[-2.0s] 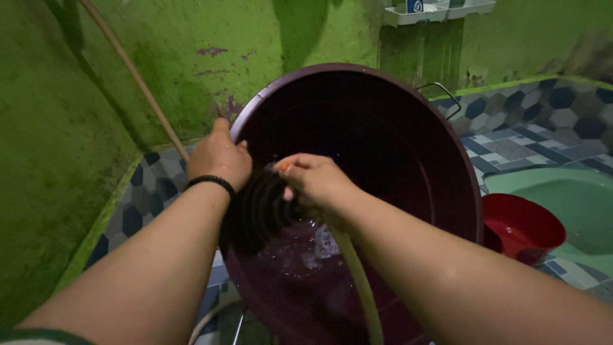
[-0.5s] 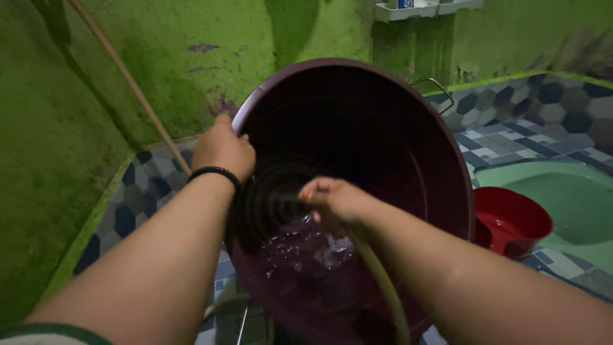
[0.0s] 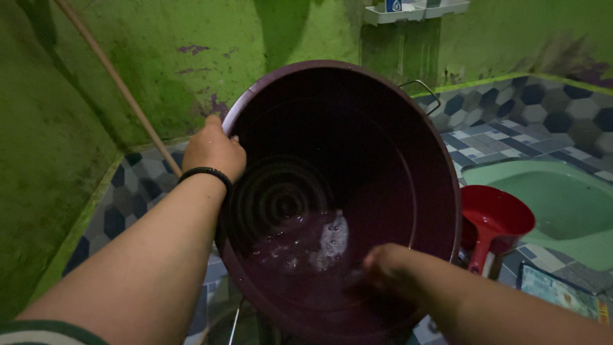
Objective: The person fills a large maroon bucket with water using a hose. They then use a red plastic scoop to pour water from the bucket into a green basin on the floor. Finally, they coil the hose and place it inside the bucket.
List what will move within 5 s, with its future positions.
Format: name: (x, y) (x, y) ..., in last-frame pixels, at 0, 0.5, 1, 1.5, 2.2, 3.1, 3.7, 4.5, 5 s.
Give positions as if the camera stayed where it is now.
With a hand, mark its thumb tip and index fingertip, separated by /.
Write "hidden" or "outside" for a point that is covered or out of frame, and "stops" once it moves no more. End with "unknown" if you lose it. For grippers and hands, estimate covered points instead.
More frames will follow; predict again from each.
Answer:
beige water hose: (411, 274) (443, 277) (429, 261) (422, 267) (392, 262) (399, 257) (419, 273) hidden hidden
left hand: (234, 139)/(220, 131) (237, 138)/(223, 129) (247, 135)/(233, 127) (245, 134)/(232, 127) (236, 138)/(224, 129) (232, 139)/(219, 131) unknown
right hand: (366, 270)/(359, 274) (447, 194)/(448, 198) (411, 145)/(411, 148) (386, 139)/(386, 138) (354, 129)/(353, 129) (410, 131)/(410, 134) (431, 182)/(426, 182) (281, 253)/(280, 256) (310, 303)/(308, 310)

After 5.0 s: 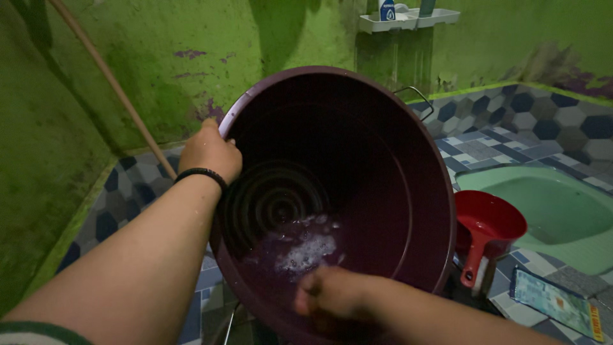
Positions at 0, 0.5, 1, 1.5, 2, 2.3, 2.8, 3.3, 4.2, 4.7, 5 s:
large maroon bucket: (333, 205) (332, 203) (340, 206) (350, 195) (351, 191) (343, 181) (326, 165) (349, 175) (350, 199) (347, 197) (353, 199)
beige water hose: hidden (406, 326) (321, 253) (273, 246) (224, 310) (232, 283) (249, 247) (246, 263) (299, 252) (354, 255) (351, 252)
left hand: (230, 142)/(218, 134) (229, 140)/(215, 129) (263, 141)/(254, 141) (291, 147)/(268, 158) (254, 170)/(255, 159) (264, 175)/(254, 155) (268, 174)/(258, 161) (279, 164)/(264, 153) (266, 162)/(261, 154) (238, 139)/(235, 126) (260, 132)/(259, 122)
right hand: (304, 305)/(302, 313) (321, 260)/(315, 258) (288, 151)/(282, 153) (306, 132)/(297, 133) (302, 128)/(290, 135) (311, 155)/(304, 159) (299, 151)/(294, 154) (295, 146)/(292, 152) (257, 138)/(245, 155) (310, 190)/(292, 197) (319, 193)/(306, 182)

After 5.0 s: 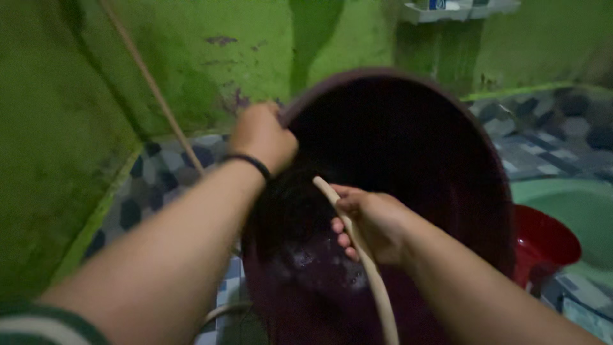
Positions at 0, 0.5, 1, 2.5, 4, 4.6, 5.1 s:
large maroon bucket: (377, 211) (354, 230) (351, 225) (366, 178) (355, 221) stops
beige water hose: (372, 268) (378, 271) (358, 278) (373, 323) (393, 290) (378, 289) (357, 272)
left hand: (283, 133)/(283, 122) (300, 196)/(304, 186) (275, 193)/(267, 206) (286, 253)/(284, 240) (235, 133)/(209, 152) (221, 124)/(203, 148) (218, 125)/(201, 148)
right hand: (342, 202)/(327, 188) (359, 175)/(353, 204) (370, 177)/(365, 182) (376, 255)/(367, 246) (337, 190)/(335, 192) (313, 164)/(315, 157) (319, 133)/(321, 129)

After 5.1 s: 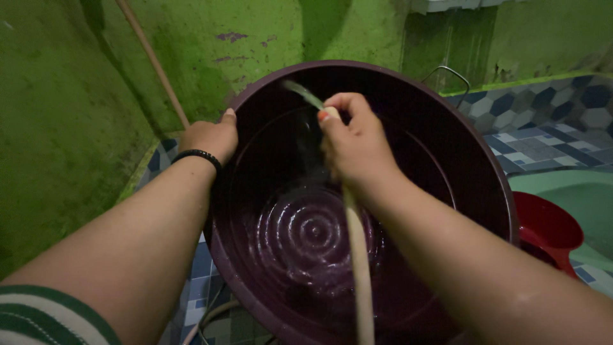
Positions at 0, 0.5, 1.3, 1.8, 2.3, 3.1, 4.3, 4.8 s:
large maroon bucket: (360, 206) (364, 206) (379, 206) (375, 209) (375, 205) (372, 207) (393, 205) (385, 207)
beige water hose: (359, 249) (351, 252) (356, 262) (420, 305) (420, 288) (427, 279) (371, 285) (409, 293)
left hand: (228, 111)/(212, 134) (233, 111)/(214, 135) (249, 108)/(233, 130) (239, 138)/(235, 122) (251, 143)/(240, 119) (242, 134)/(241, 118) (264, 123)/(270, 108) (260, 126)/(265, 110)
right hand: (323, 114)/(326, 111) (323, 125)/(325, 121) (295, 162)/(294, 161) (368, 245)/(364, 251) (408, 206)/(406, 206) (443, 175)/(444, 176) (318, 194)/(315, 196) (417, 206)/(412, 218)

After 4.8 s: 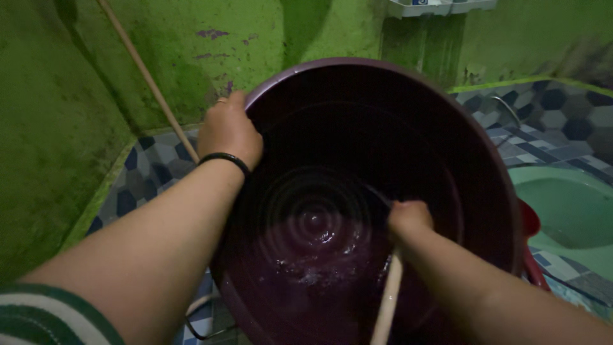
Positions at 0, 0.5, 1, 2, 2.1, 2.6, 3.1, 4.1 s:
large maroon bucket: (368, 203) (371, 203) (376, 203) (363, 196) (364, 198) (381, 206) (352, 187) (318, 194)
beige water hose: (391, 287) (427, 326) (380, 283) (408, 318) (407, 316) (358, 254) (440, 291) (429, 309)
left hand: (241, 123)/(246, 106) (242, 120)/(246, 105) (257, 125)/(248, 91) (252, 133)/(246, 91) (252, 134)/(249, 91) (265, 134)/(264, 91) (234, 147)/(224, 110) (351, 300)/(360, 287)
right hand: (397, 202)/(393, 214) (403, 282)/(410, 294) (314, 206)/(309, 208) (380, 266)/(377, 285) (362, 259)/(358, 271) (365, 148)/(356, 151) (406, 208)/(399, 214) (368, 230)/(364, 233)

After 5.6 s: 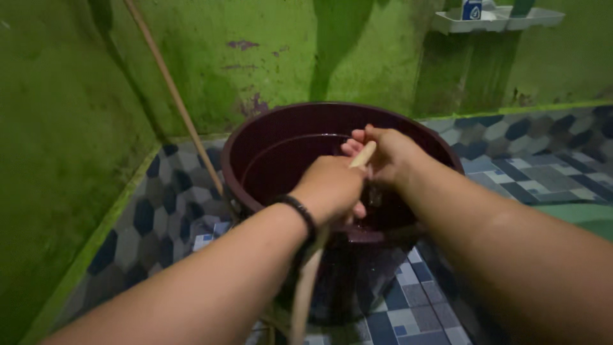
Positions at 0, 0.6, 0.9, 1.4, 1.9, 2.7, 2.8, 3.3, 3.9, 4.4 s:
beige water hose: (308, 273) (312, 288) (312, 282) (307, 289) (288, 297) (271, 272) (266, 263) (251, 286) (259, 280) (274, 212)
red plastic scoop: (588, 308) (588, 308) (546, 269) (531, 159) (371, 165) (383, 170) (386, 159) (386, 153) (370, 189) (386, 181)
left hand: (363, 167)/(372, 174) (368, 193)/(370, 210) (361, 201)/(357, 221) (350, 187)/(354, 200) (344, 177)/(354, 181) (327, 153)/(339, 155) (330, 154)/(341, 155) (331, 167)/(358, 154) (301, 186)/(342, 153) (323, 169)/(319, 187)
right hand: (372, 129)/(363, 136) (429, 169)/(430, 169) (546, 282)/(559, 288) (530, 180)/(522, 163) (385, 176)/(408, 145) (404, 186)/(395, 158) (406, 176)/(399, 154) (388, 190)/(376, 179) (374, 220)/(363, 211) (376, 201)/(367, 197)

